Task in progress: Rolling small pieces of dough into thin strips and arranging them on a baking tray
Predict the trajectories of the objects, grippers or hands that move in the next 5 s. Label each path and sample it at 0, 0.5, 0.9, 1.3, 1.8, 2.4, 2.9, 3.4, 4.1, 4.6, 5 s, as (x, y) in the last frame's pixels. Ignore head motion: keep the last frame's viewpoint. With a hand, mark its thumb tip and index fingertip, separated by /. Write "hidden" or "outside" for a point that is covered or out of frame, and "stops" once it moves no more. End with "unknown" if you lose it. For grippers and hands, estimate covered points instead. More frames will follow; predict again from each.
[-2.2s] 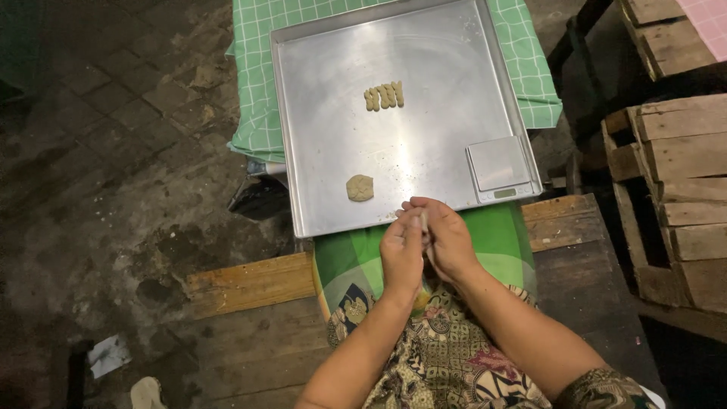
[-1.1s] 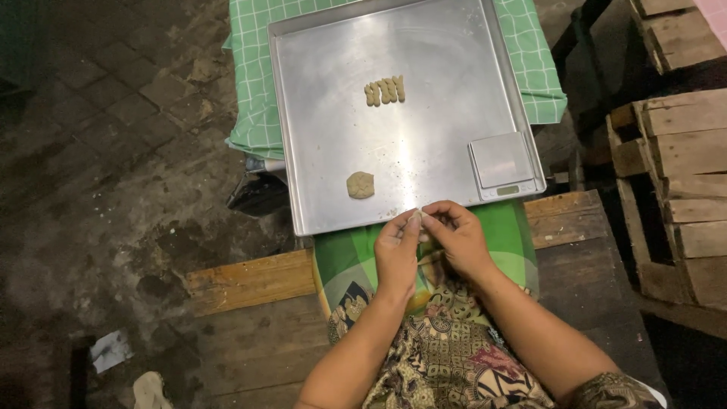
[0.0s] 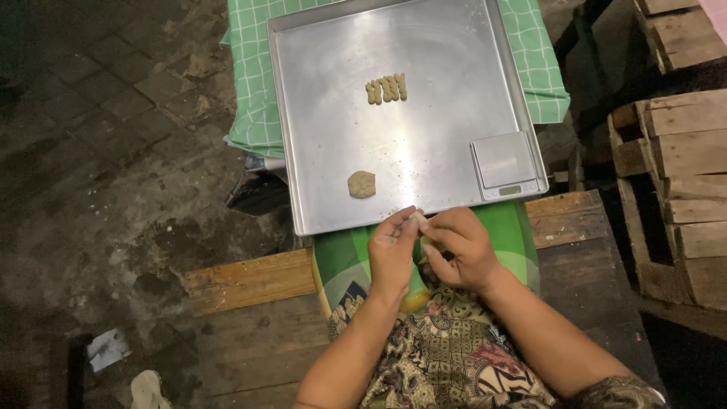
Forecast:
small piece of pale dough: (419, 219) (425, 221) (433, 223) (445, 226) hidden hidden hidden (368, 232) (414, 188) (447, 103) hidden
left hand: (415, 221)/(413, 208) (441, 255)/(437, 207) (338, 229)/(340, 142) (411, 275)/(419, 180) (421, 288)/(426, 169) (422, 315)/(423, 170) (350, 248)/(359, 151) (326, 235)/(331, 137) (367, 185)/(411, 162) (433, 210)/(441, 205) (432, 207)/(437, 203)
right hand: (423, 245)/(422, 232) (467, 206)/(428, 140) (422, 349)/(398, 232) (493, 229)/(442, 117) (427, 214)/(447, 139) (437, 198)/(438, 126) (378, 220)/(373, 161) (384, 275)/(372, 182) (413, 193)/(413, 185) (478, 109)/(481, 92) (416, 113)/(444, 82)

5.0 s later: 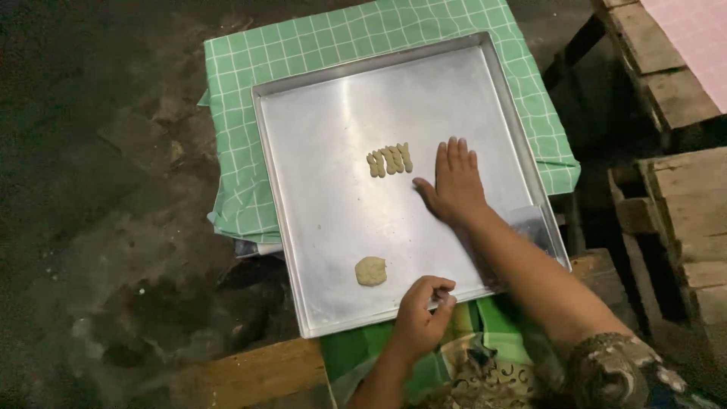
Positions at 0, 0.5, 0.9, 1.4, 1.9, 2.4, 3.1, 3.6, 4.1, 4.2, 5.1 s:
left hand: (450, 296)/(454, 288) (456, 313)/(459, 305) (454, 305)/(457, 301) (458, 308)/(462, 302) (452, 317)/(458, 322) (453, 305)/(457, 301) (454, 312)/(453, 320) (452, 306)/(459, 307) (453, 306)/(455, 302) (455, 309)/(456, 304) (456, 307)/(458, 308)
right hand: (417, 178)/(443, 144) (408, 112)/(429, 80) (412, 179)/(437, 138) (416, 177)/(444, 141) (405, 119)/(425, 86) (412, 207)/(434, 165) (405, 106)/(427, 74) (408, 165)/(431, 126) (418, 203)/(440, 163) (418, 185)/(441, 148) (408, 155)/(434, 115)

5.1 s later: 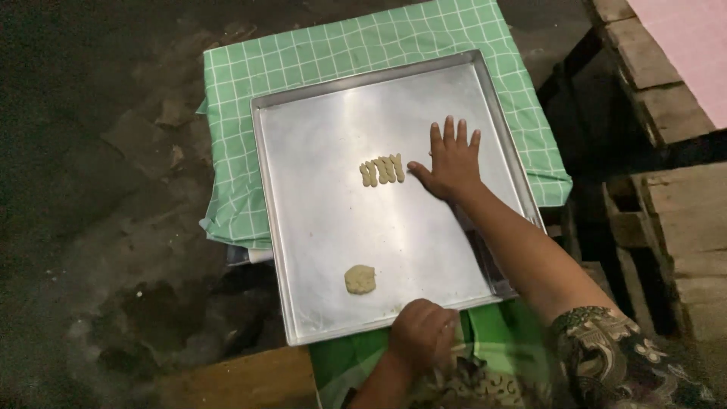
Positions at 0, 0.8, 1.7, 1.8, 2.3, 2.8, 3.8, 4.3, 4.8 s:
small piece of pale dough: hidden (456, 183) (449, 182) (449, 182) (445, 181) (444, 141) (458, 184) (455, 137) (454, 162)
left hand: (451, 318)/(453, 318) (454, 314)/(457, 311) (445, 321)/(447, 323) (442, 319)/(445, 317) (430, 313)/(434, 308) (430, 339)/(432, 346) (450, 316)/(453, 312) (449, 327)/(443, 343) (448, 319)/(453, 315)
right hand: (408, 163)/(435, 124) (430, 236)/(456, 191) (399, 187)/(421, 138) (400, 200)/(424, 153) (401, 225)/(427, 181) (393, 134)/(416, 100) (426, 238)/(453, 194) (403, 125)/(425, 90) (409, 187)/(432, 143)

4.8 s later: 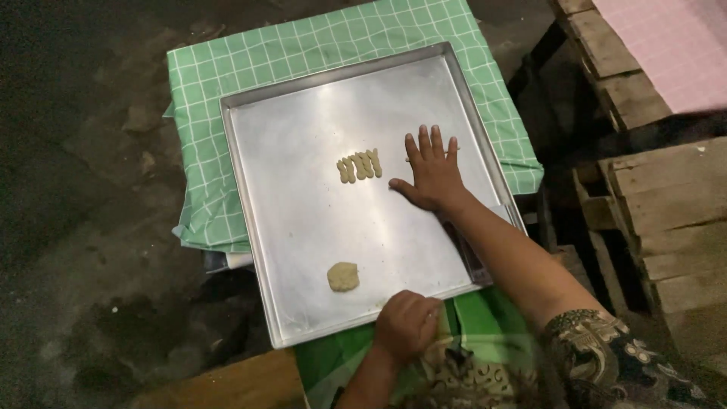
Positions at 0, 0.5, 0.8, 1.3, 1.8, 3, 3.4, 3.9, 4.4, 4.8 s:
small piece of pale dough: (433, 155) (441, 177) (436, 163) (434, 131) (435, 177) (430, 151) (430, 178) (422, 168) (430, 139) (433, 171)
left hand: (434, 310)/(439, 305) (434, 303)/(437, 298) (438, 316)/(440, 310) (442, 324)/(441, 322) (434, 304)/(437, 300) (432, 310)/(438, 312) (421, 302)/(427, 298) (417, 316)/(423, 310) (428, 315)/(431, 316) (431, 305)/(434, 301)
right hand: (390, 182)/(409, 136) (424, 240)/(441, 193) (399, 187)/(417, 146) (383, 104)/(406, 73) (396, 213)/(418, 170) (382, 161)/(398, 121) (386, 217)/(398, 174) (370, 174)/(392, 139) (373, 111)/(391, 79) (381, 195)/(391, 152)

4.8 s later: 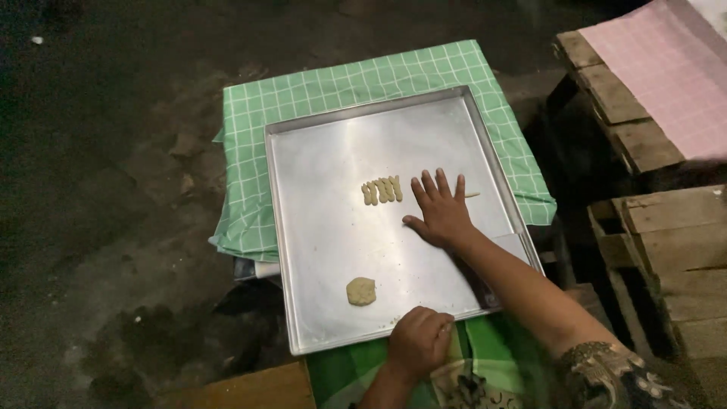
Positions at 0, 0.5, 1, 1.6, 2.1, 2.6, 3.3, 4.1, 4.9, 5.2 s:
small piece of pale dough: (453, 198) (455, 214) (452, 186) (453, 215) (455, 211) (459, 201) (463, 187) (452, 195) (443, 187) (448, 200)
left hand: (448, 325)/(450, 321) (448, 327)/(451, 323) (447, 324)/(446, 332) (444, 324)/(447, 319) (450, 327)/(453, 324) (457, 344)/(438, 349) (447, 329)/(450, 324) stops
right hand: (403, 218)/(414, 180) (440, 234)/(462, 193) (404, 154)/(428, 126) (418, 214)/(435, 184) (423, 242)/(443, 202) (410, 154)/(429, 131) (451, 219)/(472, 186) (421, 221)/(431, 183) (404, 196)/(424, 162) (462, 190)/(481, 155)

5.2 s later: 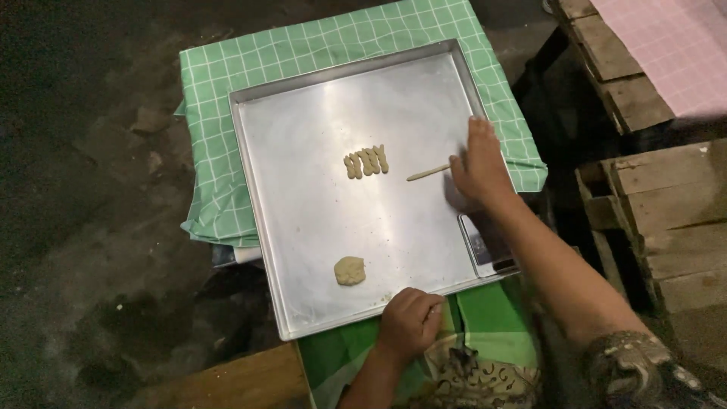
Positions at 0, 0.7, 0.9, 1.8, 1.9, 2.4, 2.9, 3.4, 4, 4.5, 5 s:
small piece of pale dough: (435, 170) (426, 151) (433, 165) (438, 157) (442, 162) (435, 182) (435, 178) (438, 153) (448, 177) (437, 152) (436, 149)
right hand: (449, 159)/(469, 121) (393, 126)/(405, 92) (405, 153)/(415, 114) (383, 133)/(405, 99) (385, 153)/(405, 116) (437, 160)/(442, 133) (418, 186)/(419, 181) (386, 147)/(404, 112) (403, 207)/(417, 163) (401, 129)/(416, 94) (395, 174)/(409, 134)

